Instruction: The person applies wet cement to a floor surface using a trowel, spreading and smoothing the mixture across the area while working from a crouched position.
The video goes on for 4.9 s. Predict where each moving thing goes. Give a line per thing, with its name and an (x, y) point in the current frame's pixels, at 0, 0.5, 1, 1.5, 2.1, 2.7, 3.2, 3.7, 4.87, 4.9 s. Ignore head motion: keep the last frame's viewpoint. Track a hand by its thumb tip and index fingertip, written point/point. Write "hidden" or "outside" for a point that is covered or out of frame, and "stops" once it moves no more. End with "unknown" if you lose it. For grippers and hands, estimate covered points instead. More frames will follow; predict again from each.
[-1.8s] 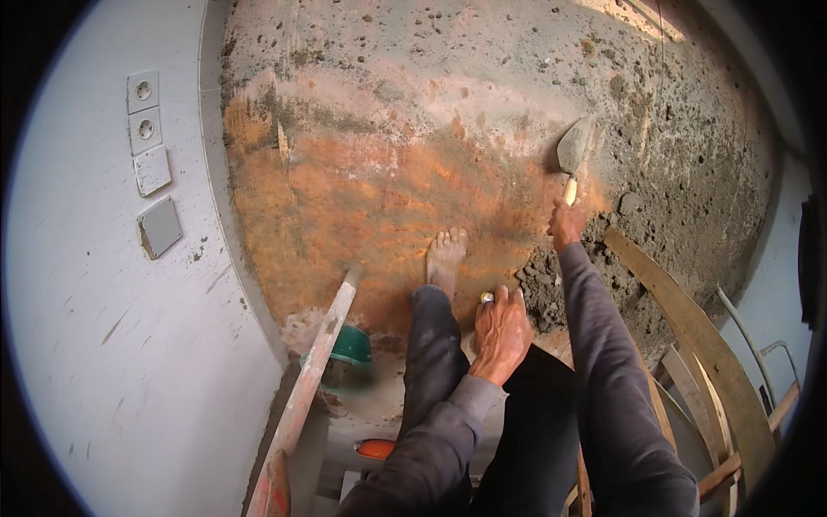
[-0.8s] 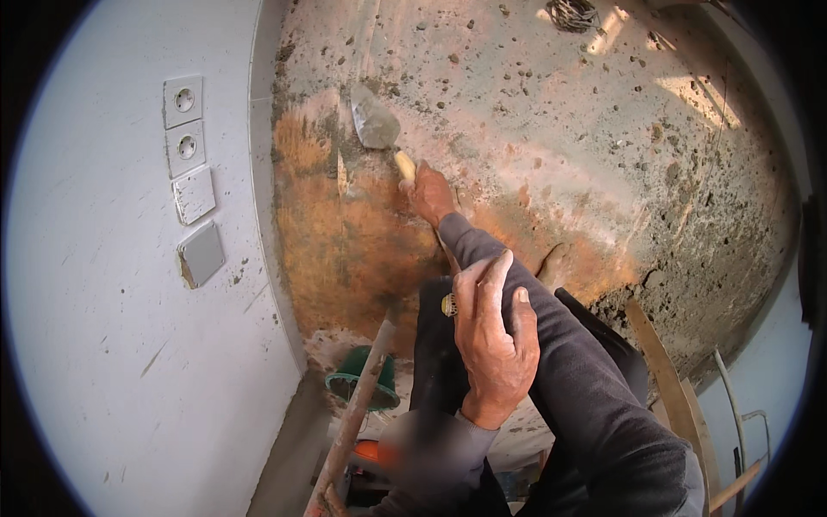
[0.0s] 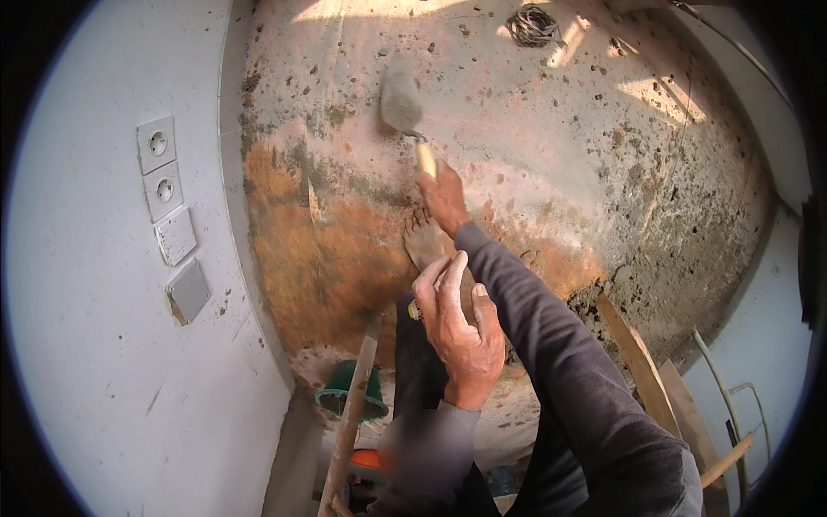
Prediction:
steel trowel with wooden handle: (408, 120) (539, 146) (524, 135) (637, 240) (572, 240) (616, 268) (601, 278) (582, 270) (573, 69) (575, 61)
left hand: (480, 288)/(466, 255) (485, 284)/(478, 252) (504, 290)/(501, 264) (509, 289)/(502, 266) (515, 290)/(507, 272) (517, 294)/(507, 275) (518, 291)/(508, 274) (564, 352)/(566, 326) (623, 263)/(620, 245) (623, 261)/(621, 242)
right hand: (419, 172)/(428, 171) (511, 177)/(510, 181) (523, 187)/(526, 189) (621, 250)/(616, 253) (564, 280)/(566, 279) (601, 282)/(593, 284) (583, 294)/(574, 297) (566, 296)/(557, 301) (576, 113)/(576, 123) (572, 101)/(572, 110)

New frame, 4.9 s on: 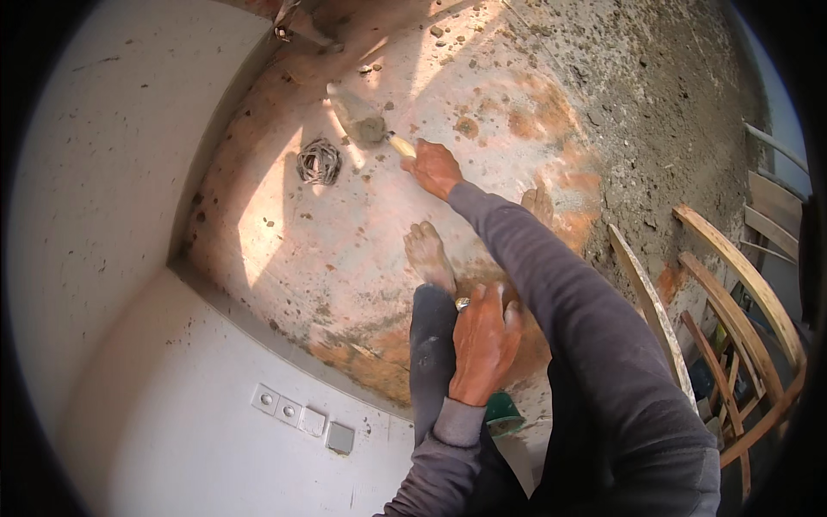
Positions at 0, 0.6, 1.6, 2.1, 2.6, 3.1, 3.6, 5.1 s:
steel trowel with wooden handle: (370, 129) (609, 123) (562, 126) (640, 207) (612, 205) (472, 43) (595, 98) (626, 223)
left hand: (506, 306)/(498, 288) (514, 264)/(503, 246) (571, 322)/(558, 298) (553, 212)/(551, 195) (568, 179)/(559, 165) (588, 103)/(578, 79) (579, 111)/(577, 86) (585, 134)/(577, 118)
right hand: (402, 164)/(417, 156) (600, 138)/(598, 147) (561, 174)/(566, 178) (619, 218)/(612, 225) (599, 221)/(585, 225) (479, 93)/(487, 97) (582, 127)/(583, 136) (613, 230)/(606, 233)

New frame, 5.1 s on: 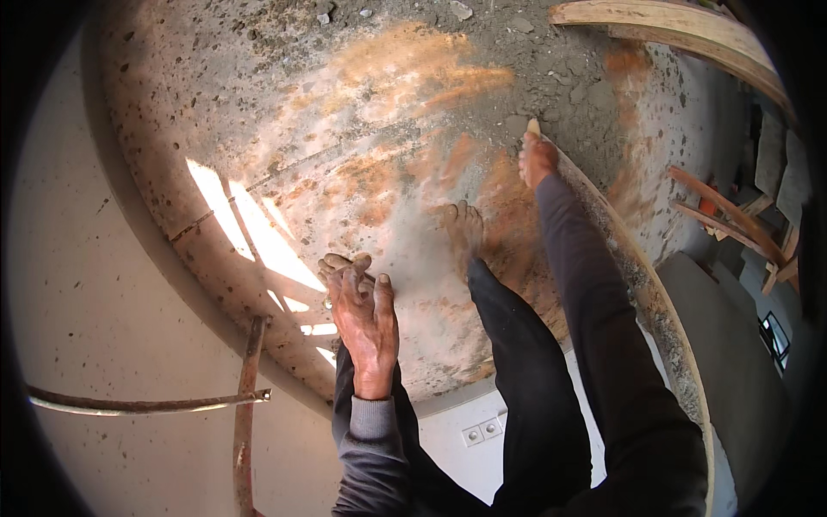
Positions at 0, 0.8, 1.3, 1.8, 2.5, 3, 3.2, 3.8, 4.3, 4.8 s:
steel trowel with wooden handle: (529, 109) (478, 171) (512, 167) (511, 179) (509, 167) (505, 213) (524, 191) (556, 206) (547, 242) (496, 164)
left hand: (382, 280)/(367, 263) (397, 281)/(382, 269) (396, 280)/(381, 268) (401, 295)/(385, 281) (406, 289)/(391, 276) stops
right hand: (526, 131)/(525, 144) (493, 216)/(494, 219) (521, 217)/(521, 225) (504, 217)/(514, 217) (507, 201)/(504, 211) (509, 255)/(504, 263) (514, 222)/(513, 230) (560, 230)/(548, 238) (553, 263)/(544, 272) (498, 206)/(492, 211)

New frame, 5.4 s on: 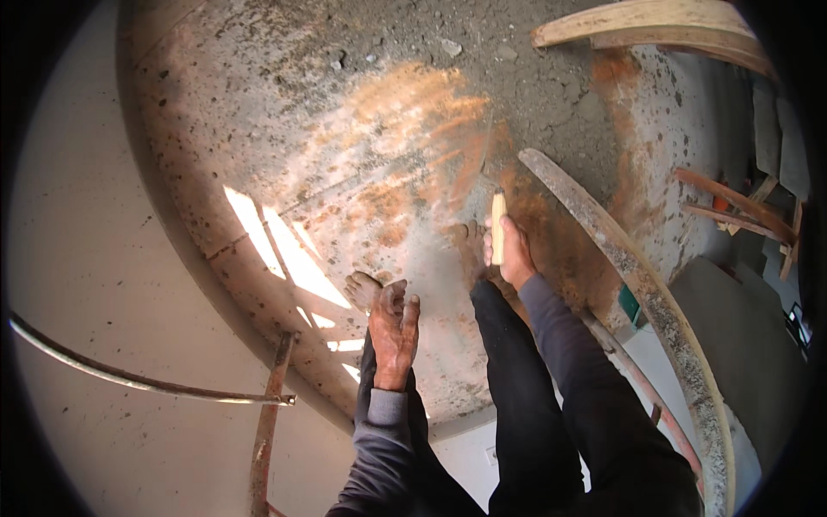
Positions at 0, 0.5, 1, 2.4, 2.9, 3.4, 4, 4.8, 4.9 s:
steel trowel with wooden handle: (491, 178) (510, 161) (409, 127) (560, 107) (318, 132) (546, 121) (322, 90) (526, 20) (491, 25)
left hand: (414, 297)/(404, 285) (380, 304)/(374, 291) (418, 264)/(409, 241) (348, 176)/(339, 174) (325, 172)/(319, 169) (337, 178)/(331, 176) (424, 73)/(413, 55) (360, 65)/(350, 61) (366, 66)/(356, 64)
right hand: (499, 218)/(488, 224) (524, 216)/(518, 220) (447, 171)/(447, 172) (549, 127)/(547, 133) (349, 170)/(359, 169) (533, 141)/(535, 147) (356, 127)/(366, 120) (517, 38)/(517, 44) (494, 56)/(500, 63)

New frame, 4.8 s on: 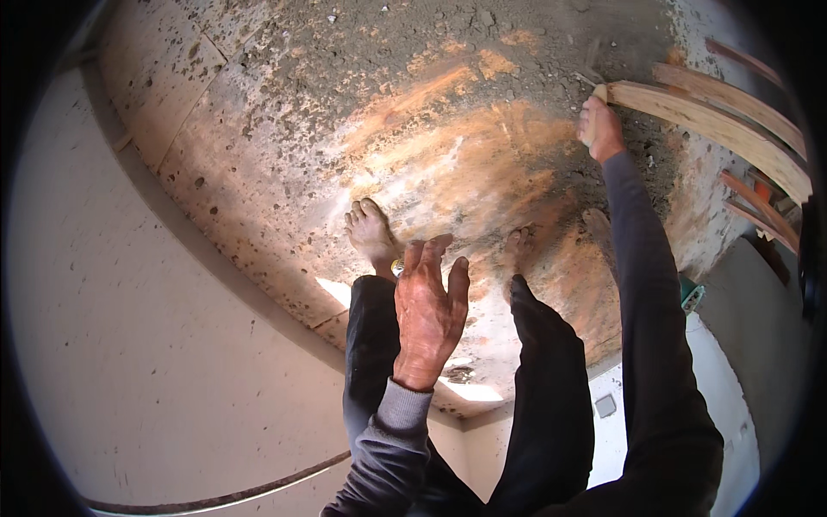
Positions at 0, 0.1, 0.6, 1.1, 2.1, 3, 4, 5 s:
steel trowel with wooden handle: (592, 72) (558, 89) (581, 92) (421, 88) (314, 150) (361, 157) (563, 144) (637, 73)
left hand: (462, 260)/(446, 240) (468, 258)/(451, 240) (475, 253)/(463, 234) (476, 241)/(460, 224) (435, 222)/(423, 203) (442, 234)/(430, 216) (469, 241)/(453, 223) (481, 236)/(467, 216)
right hand: (582, 97)/(582, 103) (564, 134)/(568, 139) (580, 129)/(582, 131) (458, 126)/(466, 110) (348, 187)/(359, 186) (404, 189)/(415, 187) (558, 178)/(554, 185) (628, 94)/(621, 104)

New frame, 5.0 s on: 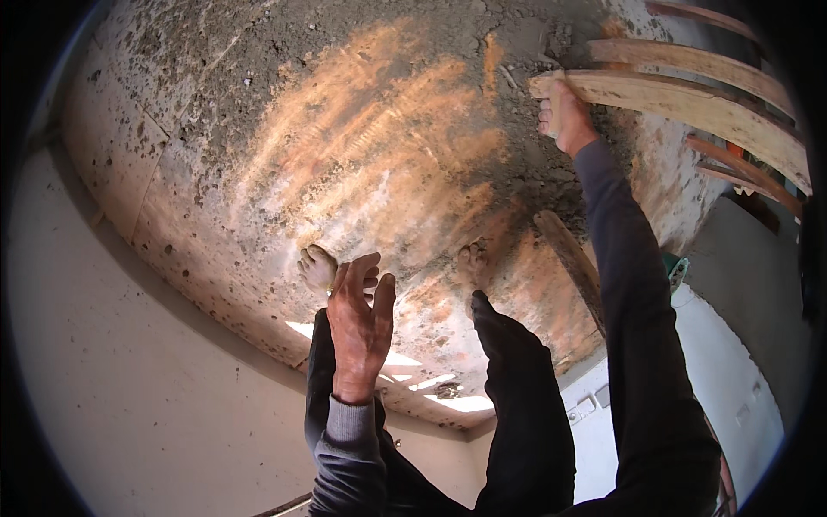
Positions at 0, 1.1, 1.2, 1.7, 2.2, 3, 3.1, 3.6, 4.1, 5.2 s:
steel trowel with wooden handle: (554, 59) (426, 113) (419, 122) (523, 81) (414, 111) (309, 71) (363, 26) (272, 178) (376, 57) (285, 74)
left hand: (390, 279)/(377, 260) (392, 277)/(380, 262) (393, 273)/(381, 258) (391, 268)/(377, 249) (429, 320)/(422, 314) (406, 307)/(396, 301) (408, 305)/(397, 298) (409, 320)/(403, 319) (414, 318)/(407, 318) (353, 271)/(357, 276)
right hand: (549, 85)/(543, 98) (468, 153)/(468, 161) (459, 154)/(461, 156) (536, 110)/(524, 126) (446, 161)/(453, 162) (326, 109)/(335, 109) (372, 59)/(381, 65) (316, 201)/(327, 195) (379, 95)/(390, 104) (314, 98)/(327, 98)

